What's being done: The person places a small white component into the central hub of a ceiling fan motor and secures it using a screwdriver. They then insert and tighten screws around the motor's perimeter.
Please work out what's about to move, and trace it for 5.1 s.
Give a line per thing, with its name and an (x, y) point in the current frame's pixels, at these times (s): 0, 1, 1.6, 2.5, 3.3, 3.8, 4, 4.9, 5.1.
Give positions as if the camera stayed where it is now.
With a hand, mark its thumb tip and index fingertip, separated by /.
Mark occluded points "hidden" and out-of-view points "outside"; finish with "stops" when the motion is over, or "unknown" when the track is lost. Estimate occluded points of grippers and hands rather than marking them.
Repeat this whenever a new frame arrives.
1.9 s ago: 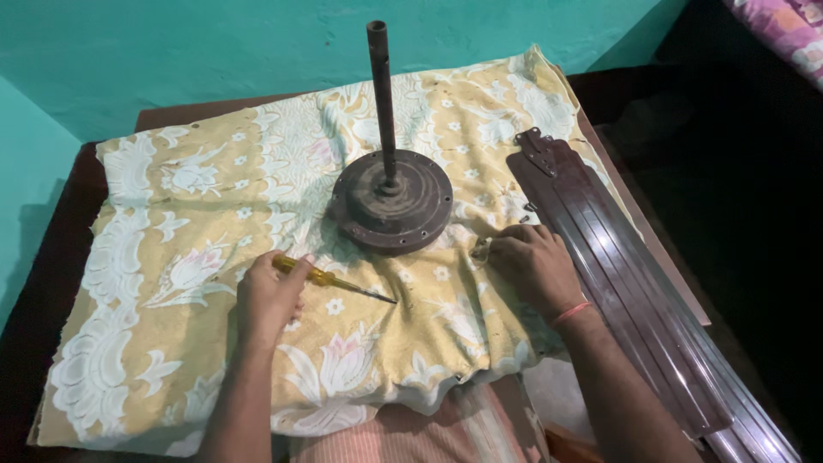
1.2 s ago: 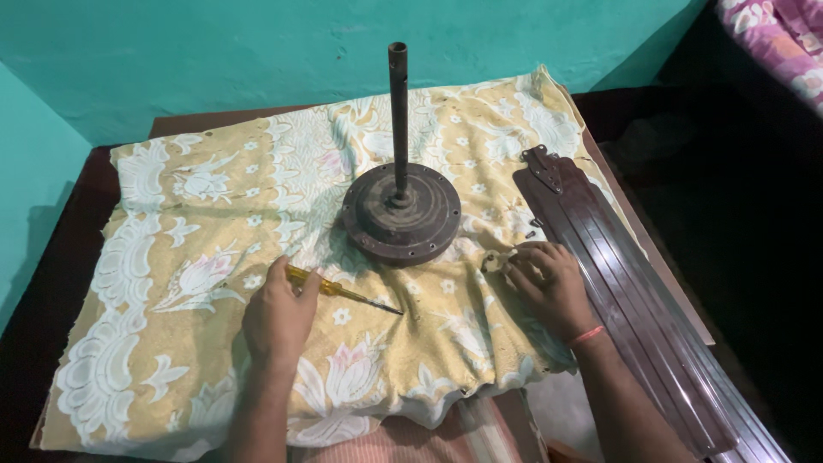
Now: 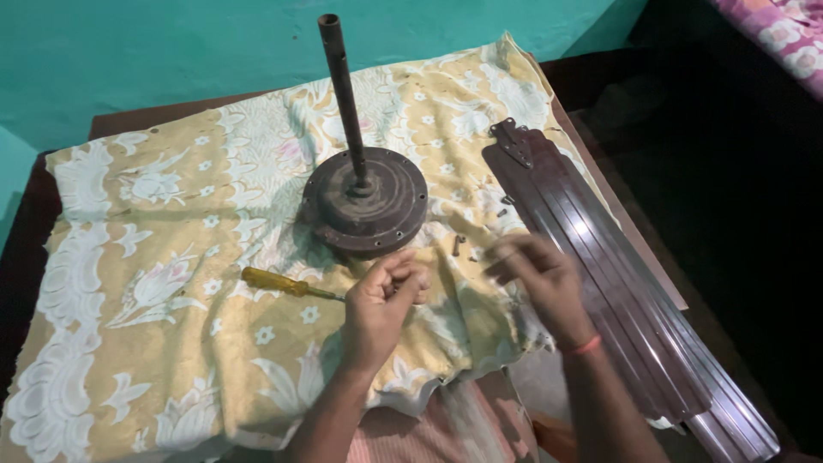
small white plastic ring bracket: (496, 261) (473, 263) (442, 286) (405, 285) (363, 190) (362, 185) (360, 187) stops
left hand: (419, 278)/(417, 255) (454, 270)/(463, 254) (426, 288)/(432, 272) (399, 299)/(398, 280) (346, 197)/(339, 191) (344, 188)/(338, 181) (344, 192)/(340, 184) (339, 197)/(339, 192) (340, 197)/(336, 190)
right hand: (502, 254)/(493, 250) (485, 290)/(493, 262) (457, 301)/(458, 275) (427, 305)/(425, 277) (382, 195)/(379, 167) (383, 196)/(374, 169) (380, 199)/(374, 159) (377, 187)/(371, 173) (376, 188)/(373, 175)

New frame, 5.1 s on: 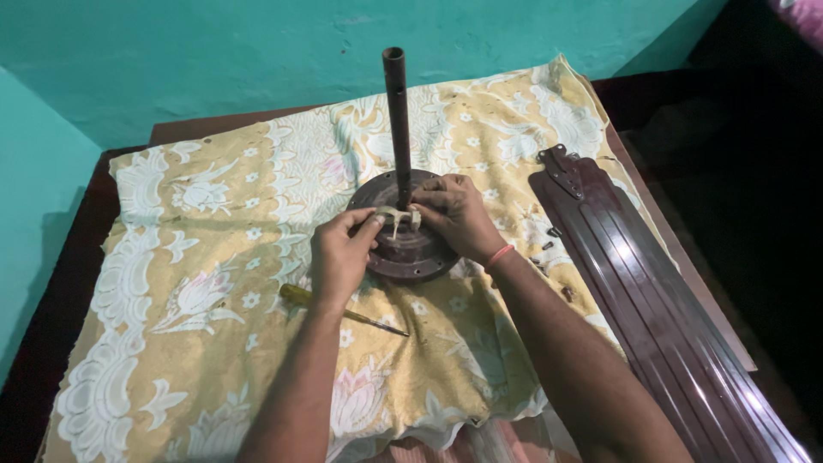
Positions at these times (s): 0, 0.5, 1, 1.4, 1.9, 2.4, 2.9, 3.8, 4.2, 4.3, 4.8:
left hand: (379, 220)/(376, 212) (381, 210)/(376, 207) (377, 209)/(372, 208) (377, 210)/(373, 205) (377, 221)/(377, 206) (369, 236)/(368, 218) (378, 220)/(371, 204) (387, 227)/(382, 217) (399, 222)/(395, 213) stops
right hand: (416, 212)/(414, 198) (419, 233)/(410, 198) (412, 227)/(411, 200) (411, 227)/(411, 199) (419, 236)/(417, 209) (420, 235)/(418, 208) (414, 221)/(414, 198) (414, 217)/(411, 199) stops

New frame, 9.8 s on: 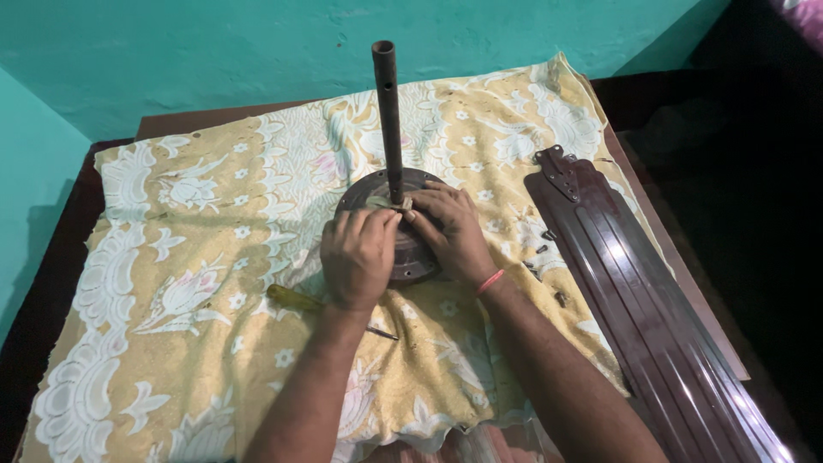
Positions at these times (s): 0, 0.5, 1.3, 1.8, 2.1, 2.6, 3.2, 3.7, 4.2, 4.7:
yellow-handled screwdriver: (319, 307) (319, 307) (319, 307) (319, 307) (319, 307) (319, 307) (319, 307) (319, 307) (332, 349) (337, 306)
left hand: (395, 219)/(388, 215) (394, 216)/(390, 211) (395, 215)/(387, 214) (398, 219)/(391, 210) (395, 221)/(385, 216) (397, 216)/(390, 210) (304, 287)/(273, 271) (291, 319)/(311, 279) (318, 380)/(328, 354) (339, 337)/(340, 310)

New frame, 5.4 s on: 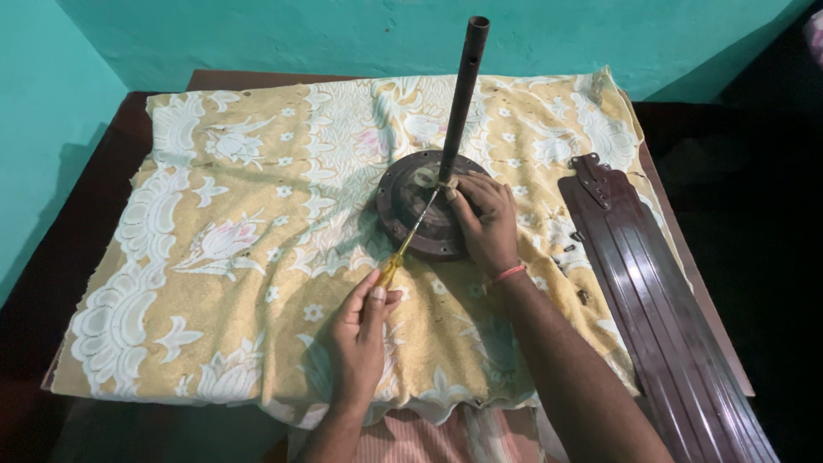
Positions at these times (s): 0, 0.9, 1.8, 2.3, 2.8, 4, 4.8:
left hand: (378, 293)/(381, 272) (376, 291)/(380, 271) (383, 293)/(378, 268) (383, 295)/(379, 270) (386, 295)/(379, 269) (396, 276)/(392, 256) (390, 262)/(383, 245)

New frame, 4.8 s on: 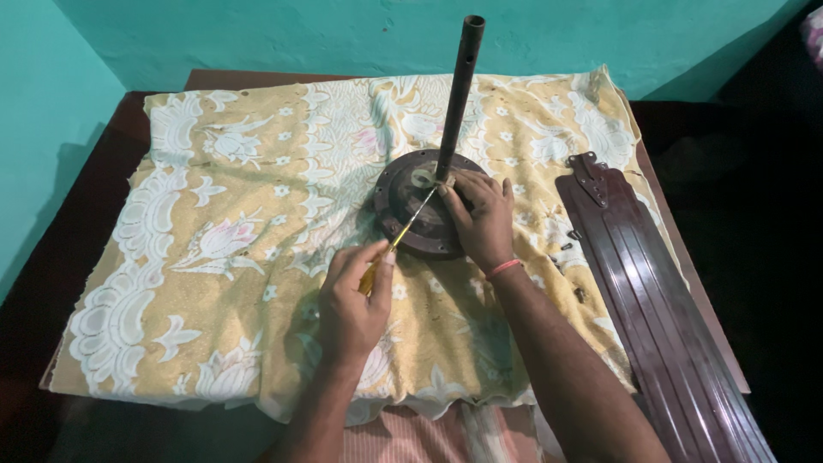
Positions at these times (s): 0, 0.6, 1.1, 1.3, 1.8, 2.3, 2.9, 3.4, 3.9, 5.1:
yellow-handled screwdriver: (395, 243) (395, 243) (394, 242) (393, 241) (396, 240) (398, 253) (372, 241) (391, 210) (404, 209) (420, 175)
left hand: (386, 262)/(379, 245) (388, 259)/(382, 240) (389, 253)/(378, 235) (389, 254)/(380, 240) (389, 256)/(381, 240) (404, 265)/(394, 244) (382, 262)/(367, 243) (399, 230)/(383, 212) (408, 227)/(395, 207) (426, 199)/(412, 175)

